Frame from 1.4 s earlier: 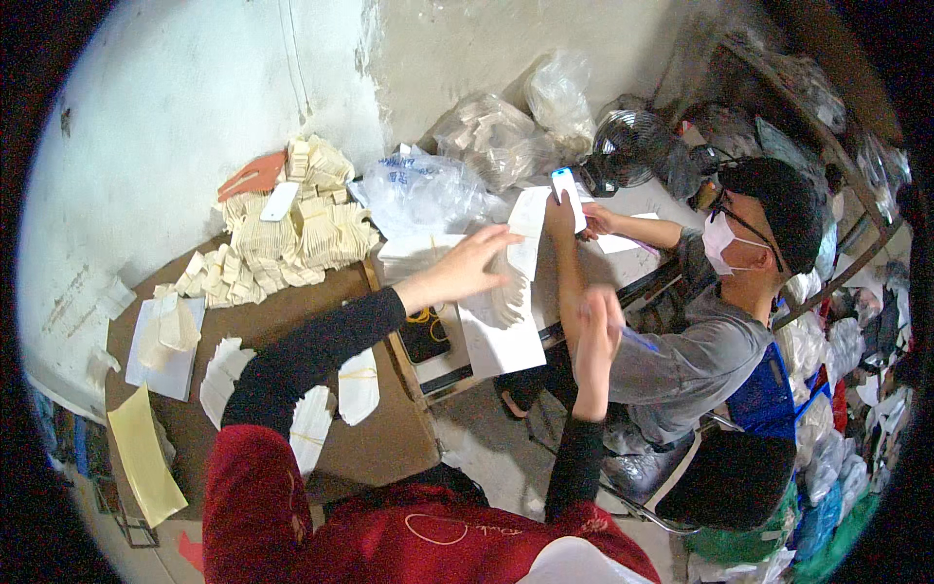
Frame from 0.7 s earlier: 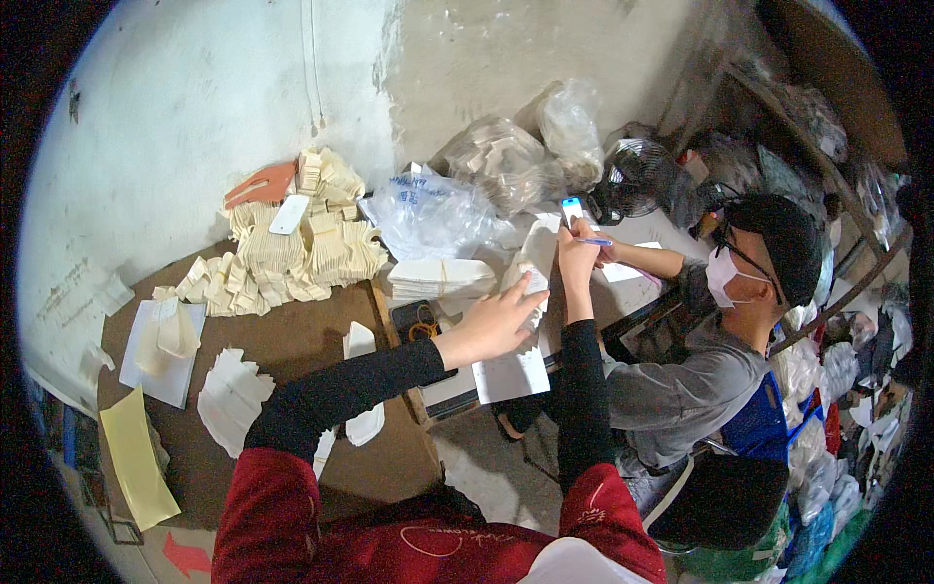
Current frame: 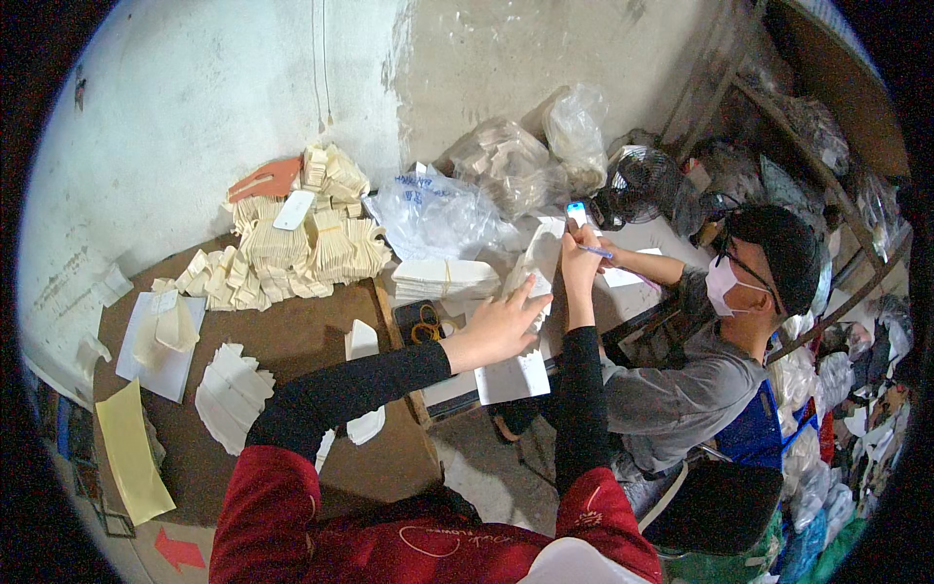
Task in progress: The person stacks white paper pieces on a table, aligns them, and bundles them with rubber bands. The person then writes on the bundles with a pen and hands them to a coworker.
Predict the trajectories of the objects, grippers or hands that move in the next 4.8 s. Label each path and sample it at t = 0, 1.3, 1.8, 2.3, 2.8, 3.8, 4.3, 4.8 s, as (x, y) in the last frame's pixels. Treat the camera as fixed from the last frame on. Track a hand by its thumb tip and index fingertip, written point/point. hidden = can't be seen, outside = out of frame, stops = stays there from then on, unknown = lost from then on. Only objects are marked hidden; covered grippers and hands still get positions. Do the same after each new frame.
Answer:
blue ballpoint pen: (594, 251) (569, 288) (566, 287) (573, 286) (574, 387) (611, 308) (461, 297) (460, 277)
thick banded white paper bundle: (534, 269) (415, 285) (418, 301) (417, 303) (559, 322) hidden hidden hidden
slim banded white paper bundle: (444, 279) (444, 279) (444, 279) (444, 279) (444, 279) (444, 279) (376, 294) (352, 257)
left hand: (531, 335)/(547, 295) (387, 275)/(404, 285) (388, 294)/(412, 300) (392, 297)/(415, 302) (537, 386)/(539, 343) (177, 418)/(176, 390) (167, 463)/(163, 445) (157, 444)/(159, 429)
right hand: (567, 233)/(572, 241) (543, 264)/(551, 282) (543, 270)/(551, 282) (544, 271)/(551, 281) (543, 348)/(563, 322) (607, 290)/(620, 275) (447, 283)/(444, 238) (440, 251)/(445, 207)

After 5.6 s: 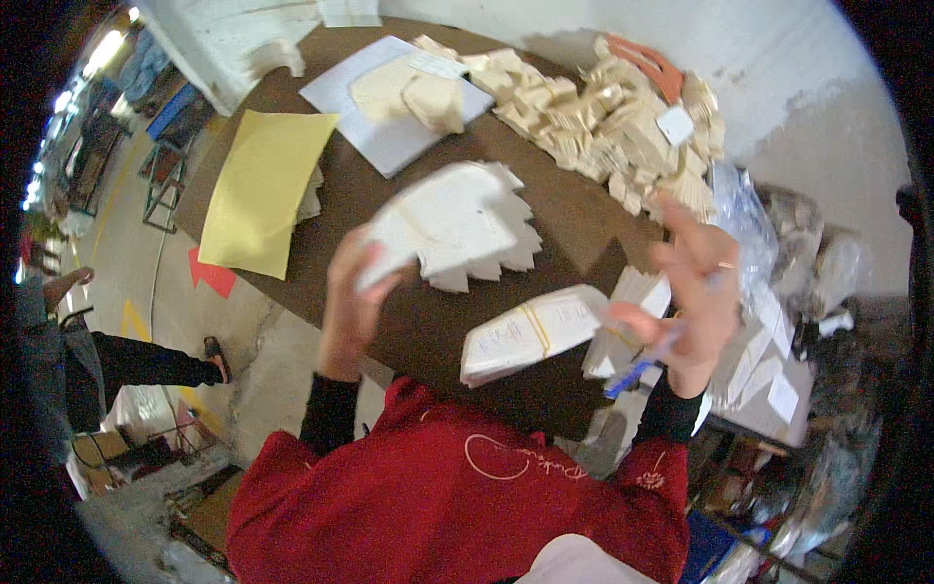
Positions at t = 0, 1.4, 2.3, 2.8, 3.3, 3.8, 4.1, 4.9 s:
blue ballpoint pen: (636, 371) (610, 343) (625, 362) (657, 317) (669, 362) (670, 436) (618, 402) (560, 383)
slim banded white paper bundle: (423, 226) (329, 251) (329, 251) (329, 251) (336, 241) (484, 326) (539, 358) (526, 365)
banded white paper bundle with writing: (531, 333) (547, 276) (612, 302) (641, 275) (626, 279) stops
left hand: (369, 259)/(374, 235) (552, 296)/(544, 244) (601, 275)/(599, 263) (631, 261)/(622, 236) (353, 247)/(322, 211) (450, 364)/(464, 297) (513, 391)/(548, 318) (504, 389)/(512, 344)
right hand: (609, 307)/(637, 244) (608, 328)/(661, 313) (638, 328)/(651, 316) (663, 296)/(672, 285) (692, 340)/(699, 325) (685, 386)/(687, 375) (570, 363)/(597, 376) (494, 357)/(516, 372)

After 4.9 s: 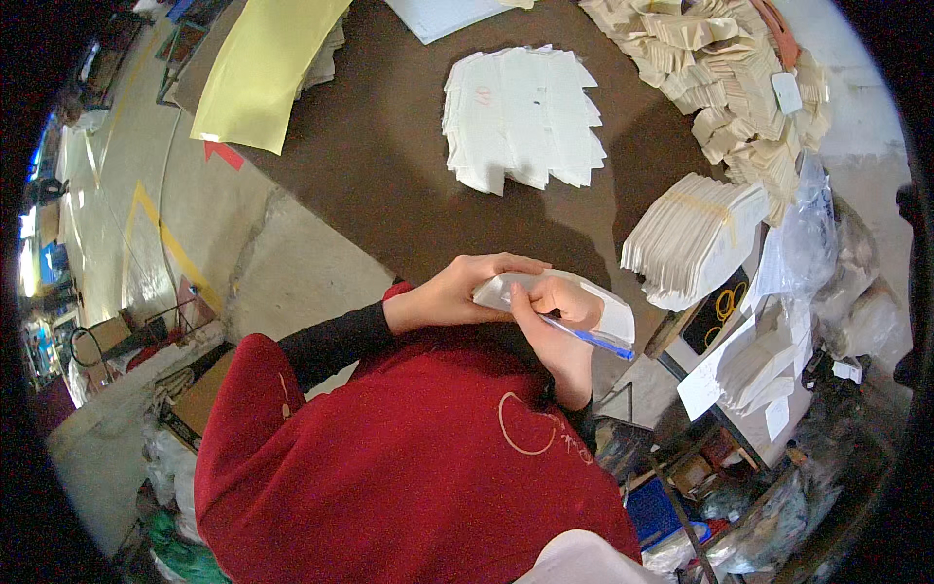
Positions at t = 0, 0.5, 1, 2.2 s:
blue ballpoint pen: (587, 337) (603, 337) (615, 345) (592, 346)
right hand: (517, 283)/(538, 309) (530, 279)/(555, 311) (563, 287)/(583, 319) (536, 277)/(554, 309)

